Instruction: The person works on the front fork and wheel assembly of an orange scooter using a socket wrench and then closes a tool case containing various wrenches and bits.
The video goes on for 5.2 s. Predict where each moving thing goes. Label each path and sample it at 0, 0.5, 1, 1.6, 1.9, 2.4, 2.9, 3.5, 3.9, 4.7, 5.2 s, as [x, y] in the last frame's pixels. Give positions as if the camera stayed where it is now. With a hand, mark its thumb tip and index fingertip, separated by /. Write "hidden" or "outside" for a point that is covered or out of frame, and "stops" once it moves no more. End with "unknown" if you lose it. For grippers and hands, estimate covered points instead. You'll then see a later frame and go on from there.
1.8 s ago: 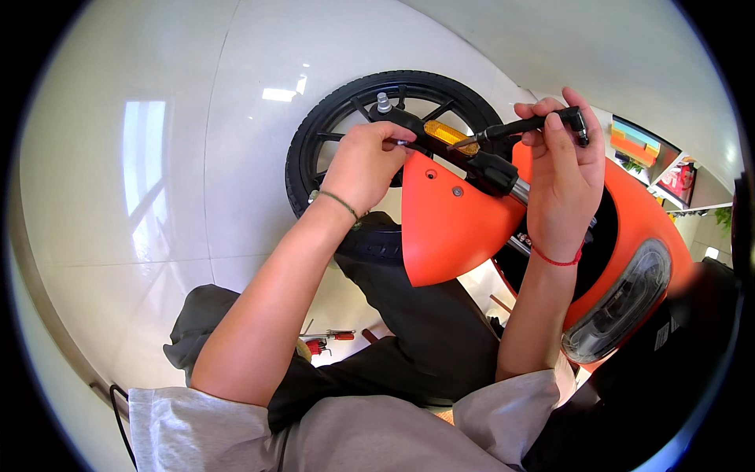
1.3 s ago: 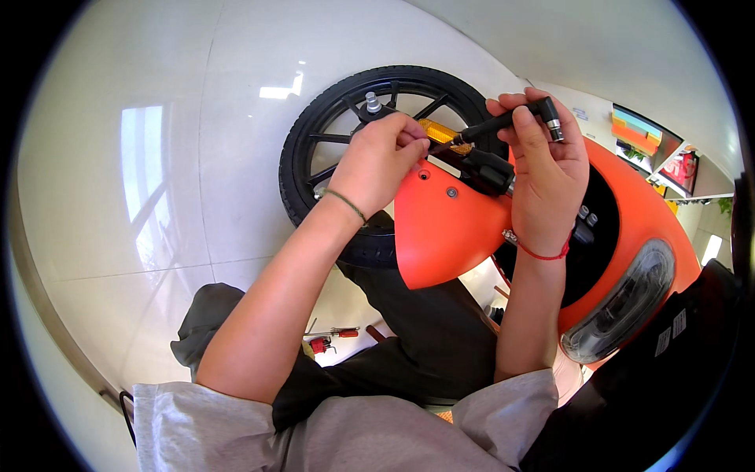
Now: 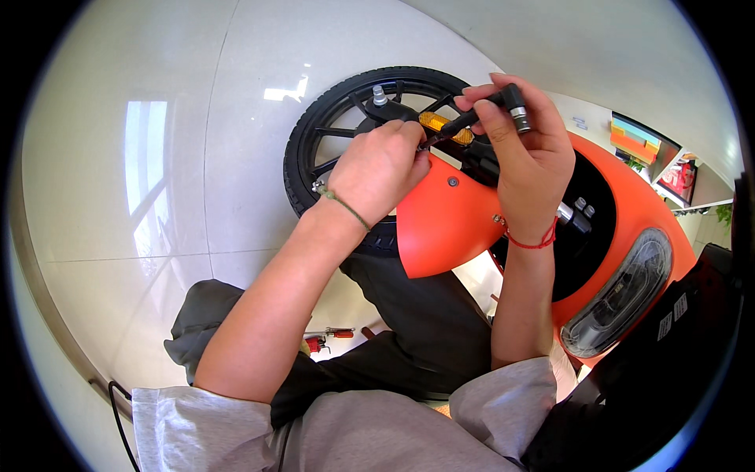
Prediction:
black L-shaped socket wrench: [474, 116] [437, 90] [426, 90] [424, 109] [439, 108] [435, 93] [443, 98] [437, 91] [431, 102] [428, 102] [442, 91]
small silver screw: [422, 146] [426, 161] [425, 161] [427, 165] [427, 165] [427, 165] [427, 165] [427, 165] [427, 165] [427, 165] hidden
left hand: [419, 155]/[414, 142] [421, 160]/[416, 157] [423, 164]/[414, 162] [405, 143]/[414, 135] [435, 151]/[428, 140] [434, 148]/[415, 142] [439, 151]/[424, 141] [434, 141]/[419, 147] [435, 136]/[420, 139] [431, 146]/[420, 145] [441, 138]/[433, 134]
right hand: [484, 110]/[493, 79] [435, 95]/[435, 60] [427, 98]/[426, 65] [426, 97]/[430, 70] [439, 92]/[447, 72] [428, 100]/[432, 85] [439, 100]/[441, 84] [421, 102]/[430, 82] [424, 109]/[428, 91] [437, 74]/[427, 63] [423, 91]/[448, 97]

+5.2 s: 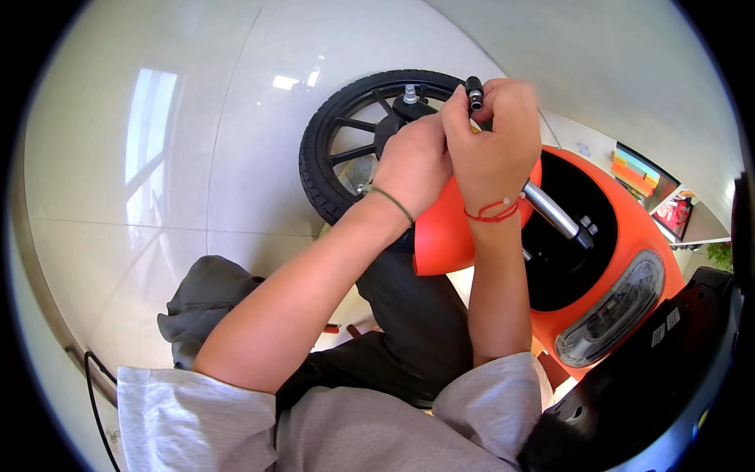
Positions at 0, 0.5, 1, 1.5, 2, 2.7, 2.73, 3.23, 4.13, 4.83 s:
black L-shaped socket wrench: [474, 99] [488, 101] [477, 119] [481, 118] [479, 131] [484, 124] [485, 124] [482, 136] [472, 121] [474, 114]
left hand: [465, 143]/[456, 138] [473, 145]/[459, 143] [476, 145]/[466, 138] [469, 146]/[457, 147] [473, 148]/[465, 138] [477, 151]/[467, 139] [477, 151]/[467, 139] [476, 154]/[469, 149] [467, 144]/[460, 137] [467, 140]/[455, 141]
right hand: [460, 96]/[484, 105] [478, 81]/[491, 63] [489, 80]/[514, 94] [490, 86]/[475, 88] [489, 74]/[498, 77] [499, 74]/[506, 73] [501, 78]/[508, 77] [489, 97]/[504, 93] [473, 83]/[485, 87] [513, 104]/[470, 77]

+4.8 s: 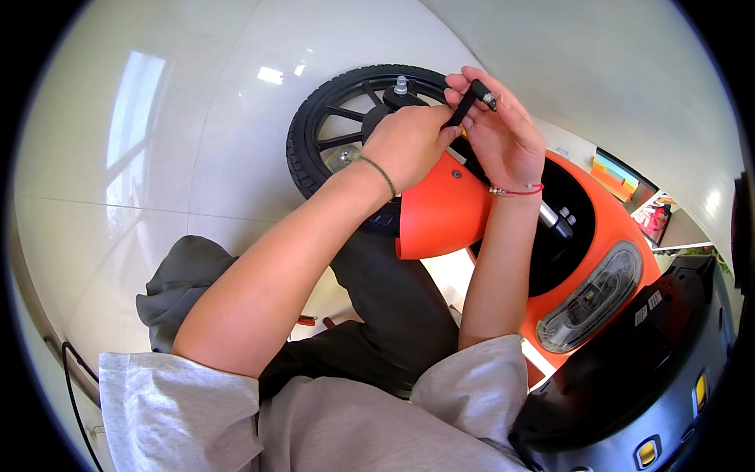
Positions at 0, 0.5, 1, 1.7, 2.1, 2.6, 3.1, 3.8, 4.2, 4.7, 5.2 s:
black L-shaped socket wrench: [465, 105] [455, 117] [456, 83] [455, 83] [514, 149] [503, 272] [487, 340] [417, 344] [460, 377] [489, 351] hidden
orange scooter's steering assembly (handlebar, fork and front wheel): [448, 205] [448, 205] [448, 205] [448, 205] [448, 205] [448, 205] [448, 205] [448, 205] [448, 205] [448, 205] [666, 272]
left hand: [456, 131]/[444, 131] [453, 131]/[443, 135] [439, 140]/[432, 138] [436, 146]/[428, 140] [396, 112]/[396, 105] [429, 121]/[420, 120] [358, 191]/[361, 188] [294, 382]/[302, 361] [392, 439]/[399, 424] [518, 436]/[524, 431] [531, 409]/[538, 403]
right hand: [504, 96]/[465, 71] [442, 69]/[447, 65] [432, 69]/[428, 59] [464, 48]/[441, 69] [556, 105]/[537, 124] [478, 325]/[481, 329] [507, 306]/[487, 294] [409, 341]/[395, 309] [464, 373]/[462, 355] [515, 338]/[508, 336] [603, 346]/[600, 340]

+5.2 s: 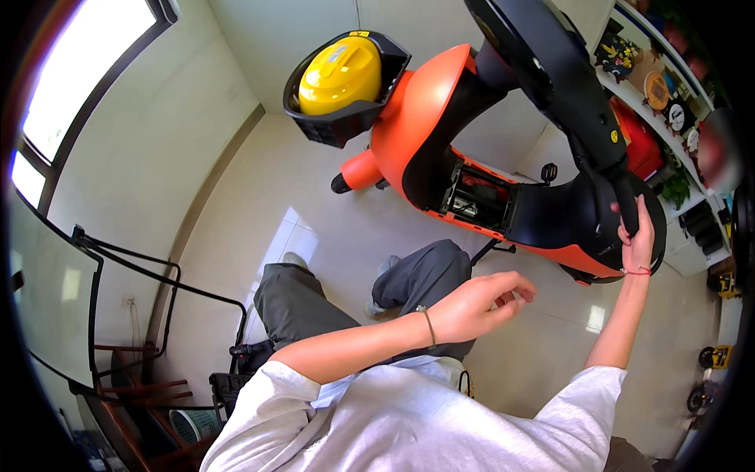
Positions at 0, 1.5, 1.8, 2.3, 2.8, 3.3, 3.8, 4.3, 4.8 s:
black L-shaped socket wrench: hidden hidden hidden hidden hidden [561, 202] [514, 314] [541, 315] [550, 333]
orange scooter's steering assembly (handlebar, fork and front wheel): [554, 71] [566, 67] [540, 48] [533, 39] [447, 76] [345, 93] [229, 82] [132, 177] [132, 177]
left hand: [517, 306]/[531, 293] [615, 243]/[596, 220] [618, 171]/[600, 162] [604, 146]/[592, 145] [571, 163]/[560, 167] [464, 221]/[459, 220] [252, 158]/[242, 169] [292, 340]/[293, 338] [383, 413]/[382, 415]
right hand: [647, 201]/[629, 196] [618, 94]/[605, 95] [630, 88]/[618, 91] [557, 19]/[556, 28] [504, 9]/[499, 27] [545, 175]/[533, 172] [509, 282]/[505, 281] [541, 287]/[533, 289] [542, 307]/[535, 323]

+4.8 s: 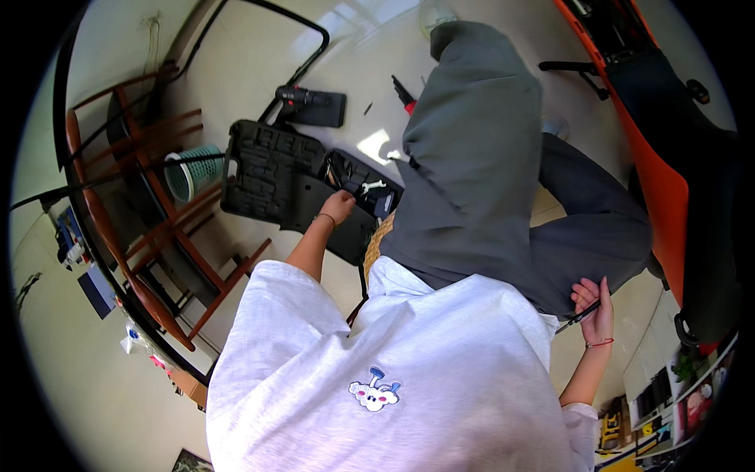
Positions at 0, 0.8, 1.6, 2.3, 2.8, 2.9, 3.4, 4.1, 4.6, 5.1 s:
black L-shaped socket wrench: [583, 314] [612, 321] [597, 330] [593, 294] [584, 277] [587, 252] [671, 242] [625, 227] [669, 110] [652, 92]
black plastic footboard panel: [327, 219] [327, 219] [316, 220] [293, 233] [273, 145] [379, 129] [659, 410] hidden hidden hidden
left hand: [356, 198]/[355, 198] [353, 208]/[349, 195] [344, 202]/[347, 194] [272, 234]/[280, 217] [121, 227]/[109, 92] unknown
right hand: [608, 279]/[587, 283] [626, 290]/[618, 283] [616, 302]/[606, 291] [606, 267]/[593, 259] [596, 252]/[586, 233] [596, 241]/[589, 207] [646, 278]/[661, 221] [639, 179]/[622, 173] [679, 70]/[671, 72] [662, 58]/[653, 58]

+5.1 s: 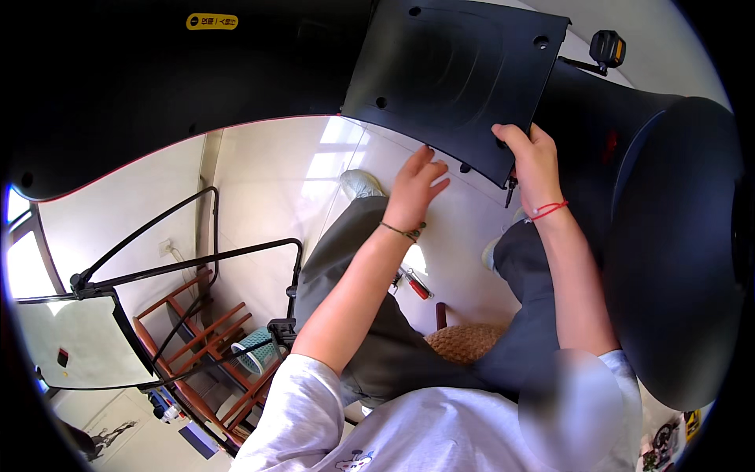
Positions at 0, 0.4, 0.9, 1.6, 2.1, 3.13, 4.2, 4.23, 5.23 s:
black L-shaped socket wrench: [511, 189] [512, 187] [510, 189] [519, 181] [512, 187] [508, 191] hidden hidden [497, 164]
black plastic footboard panel: [454, 83] [455, 85] [454, 86] [459, 74] [455, 80] [458, 83] [431, 72] [430, 71] [438, 63]
left hand: [437, 163]/[427, 150] [445, 178]/[434, 163] [439, 179]/[435, 168] [435, 181]/[434, 169] [401, 155]/[402, 151] [354, 92]/[333, 97] [335, 94]/[335, 106] [333, 95]/[331, 106] [372, 46]/[372, 22]
right hand: [503, 127]/[498, 132] [503, 135]/[501, 134] [499, 135]/[500, 135] [505, 126]/[502, 123] [496, 138]/[494, 136] [484, 140]/[487, 138] [454, 130]/[460, 120] [454, 129]/[460, 120] [471, 114]/[481, 107]

